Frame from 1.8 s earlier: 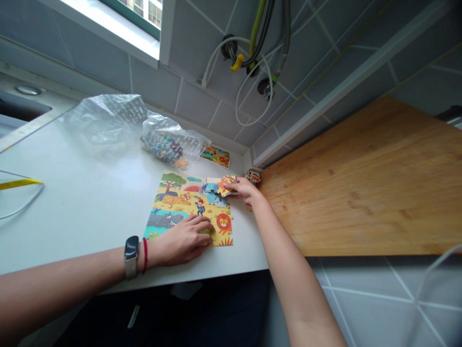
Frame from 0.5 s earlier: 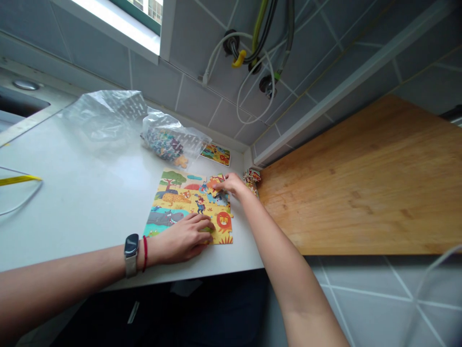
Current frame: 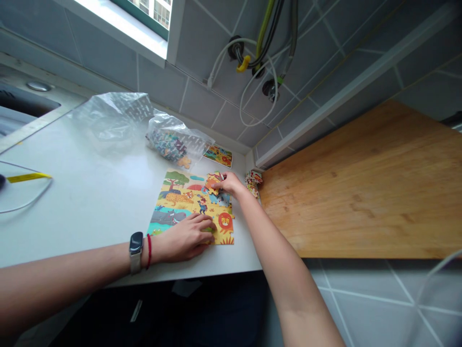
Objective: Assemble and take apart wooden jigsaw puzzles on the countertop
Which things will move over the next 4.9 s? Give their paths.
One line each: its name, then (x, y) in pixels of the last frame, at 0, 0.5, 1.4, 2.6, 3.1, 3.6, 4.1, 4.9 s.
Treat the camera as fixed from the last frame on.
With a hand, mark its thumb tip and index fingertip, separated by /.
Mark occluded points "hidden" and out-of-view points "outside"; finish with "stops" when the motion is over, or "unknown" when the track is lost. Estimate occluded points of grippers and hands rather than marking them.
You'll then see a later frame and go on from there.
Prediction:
stack of colorful jigsaw pieces: (214, 183) (217, 180) (225, 199) (235, 197) (230, 201) (226, 204) (231, 219) (230, 238)
left hand: (204, 244)/(210, 245) (204, 244)/(211, 245) (206, 244)/(212, 245) (207, 241)/(215, 238) (212, 215)/(201, 214) (210, 208)/(205, 209) (208, 227)/(220, 215) (205, 220)/(213, 199)
right hand: (207, 188)/(214, 178) (212, 182)/(220, 172) (222, 206)/(228, 192) (236, 195)/(237, 193) (231, 199)/(231, 195) (226, 204)/(227, 198) (230, 220)/(229, 213) (228, 244)/(233, 229)

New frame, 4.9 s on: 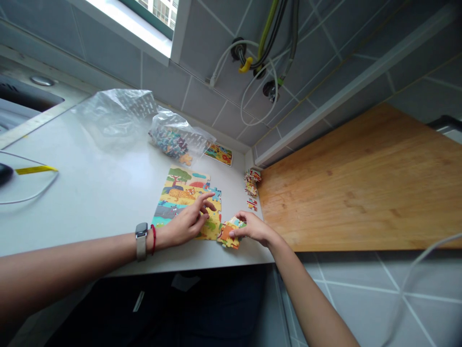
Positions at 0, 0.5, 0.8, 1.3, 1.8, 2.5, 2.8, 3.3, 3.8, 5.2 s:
stack of colorful jigsaw pieces: (231, 232) (213, 230) (213, 227) (215, 229) (217, 214) (217, 212) (222, 207) (217, 195) (219, 192) (224, 179)
left hand: (207, 215)/(216, 195) (202, 210)/(208, 189) (201, 210)/(208, 189) (202, 206)/(207, 187) (204, 203)/(207, 188) (203, 199)/(207, 191) (198, 192)/(204, 185) (198, 192)/(202, 184) (197, 191)/(200, 182) (199, 202)/(203, 183)
right hand: (229, 238)/(234, 224) (205, 231)/(217, 221) (203, 227)/(217, 219) (208, 226)/(222, 219) (211, 213)/(217, 211) (210, 211)/(216, 210) (216, 204)/(221, 206) (210, 193)/(217, 194) (212, 189)/(221, 186) (227, 175)/(224, 178)

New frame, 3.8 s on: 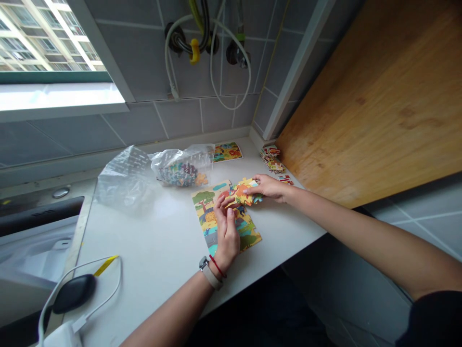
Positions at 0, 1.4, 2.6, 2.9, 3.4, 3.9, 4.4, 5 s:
stack of colorful jigsaw pieces: (248, 192) (244, 179) (248, 176) (250, 172) (247, 178) (245, 183) (248, 180) (249, 179)
jigsaw section with treetop and sky: hidden (216, 193) (220, 188) (225, 189) (227, 186) (229, 188) (236, 181) hidden
left hand: (229, 207)/(226, 196) (235, 211)/(228, 192) (224, 200)/(222, 186) (227, 194)/(224, 185) (230, 182)/(228, 181) (234, 184)/(230, 176) (231, 177)/(225, 174) (228, 178)/(224, 172)
right hand: (240, 194)/(245, 184) (245, 174)/(243, 176) (249, 172)/(245, 173) (251, 167)/(249, 168) (250, 177)/(242, 175) (246, 179)/(239, 177) (249, 175)/(243, 173) (250, 174)/(244, 172)

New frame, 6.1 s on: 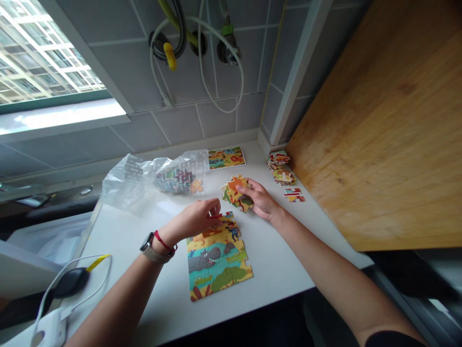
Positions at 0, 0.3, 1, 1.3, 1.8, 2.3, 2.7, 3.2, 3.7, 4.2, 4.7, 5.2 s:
stack of colorful jigsaw pieces: (239, 194) (239, 193) (242, 189) (243, 188) (244, 188) (236, 197) (236, 195) (234, 197) (230, 204) (234, 200) stops
orange jigsaw section: (218, 223) (219, 223) (215, 222) (212, 211) (208, 201) (215, 210) (220, 204) (218, 203) hidden hidden hidden hidden
green and yellow jigsaw pieces: hidden hidden hidden (193, 230) (193, 230) (193, 230) (193, 230) (193, 230) (193, 230) (195, 217) (192, 212) (197, 223)
left hand: (219, 222)/(214, 218) (219, 222)/(214, 220) (217, 218)/(212, 218) (215, 206)/(212, 208) (213, 196)/(210, 198) (222, 203)/(223, 197) (219, 203)/(218, 196) (218, 199)/(221, 193) (201, 209)/(205, 190) (190, 230)/(194, 205) (196, 207)/(194, 208) (195, 237)/(199, 214)
right hand: (236, 186)/(238, 183) (235, 186)/(237, 184) (239, 182)/(241, 180) (243, 181)/(242, 178) (244, 179)/(241, 178) (234, 190)/(232, 187) (236, 187)/(235, 183) (233, 190)/(233, 184) (227, 201)/(225, 193) (230, 194)/(231, 188) stops

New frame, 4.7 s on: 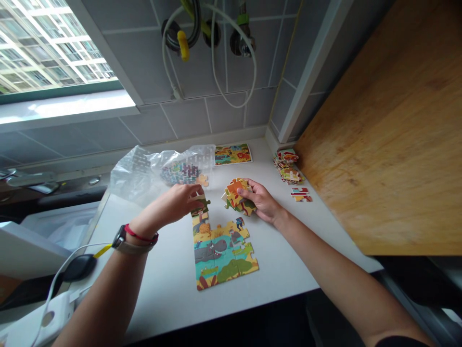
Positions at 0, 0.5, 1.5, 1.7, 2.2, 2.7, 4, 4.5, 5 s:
green and yellow jigsaw pieces: (200, 205) (203, 217) (203, 222) (202, 222) (196, 232) (205, 244) (211, 226) (213, 230) (207, 210)
left hand: (202, 202)/(200, 202) (199, 231)/(204, 209) (201, 228)/(201, 214) (200, 224)/(202, 212) (197, 225)/(192, 224) (202, 238)/(196, 235) (205, 228)/(198, 221) (210, 227)/(203, 218) (203, 204)/(196, 205)

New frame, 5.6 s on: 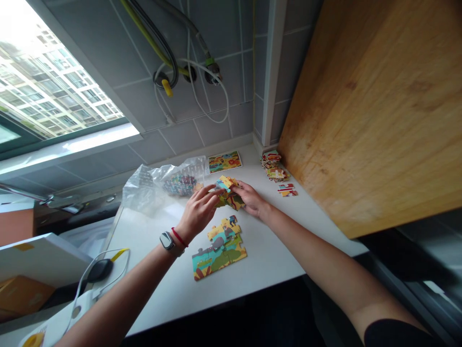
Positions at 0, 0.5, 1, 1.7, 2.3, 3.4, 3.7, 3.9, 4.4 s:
safari animal jigsaw puzzle: (219, 252) (219, 252) (219, 252) (219, 252) (219, 252) (220, 243) (215, 246) (212, 249) (210, 252)
green and yellow jigsaw pieces: (219, 190) (221, 200) (203, 185) hidden hidden hidden hidden hidden hidden
left hand: (213, 203)/(222, 203) (217, 205)/(228, 198) (208, 182)/(204, 184) (227, 185)/(223, 181) (226, 192)/(225, 180) (215, 261)/(223, 251) (208, 260)/(214, 250) (204, 264)/(211, 252) (185, 270)/(190, 249)
right hand: (227, 185)/(228, 183) (229, 179)/(228, 182) (227, 183)/(228, 185) (235, 176)/(226, 181) (217, 206)/(219, 183) (227, 198)/(230, 175) stops

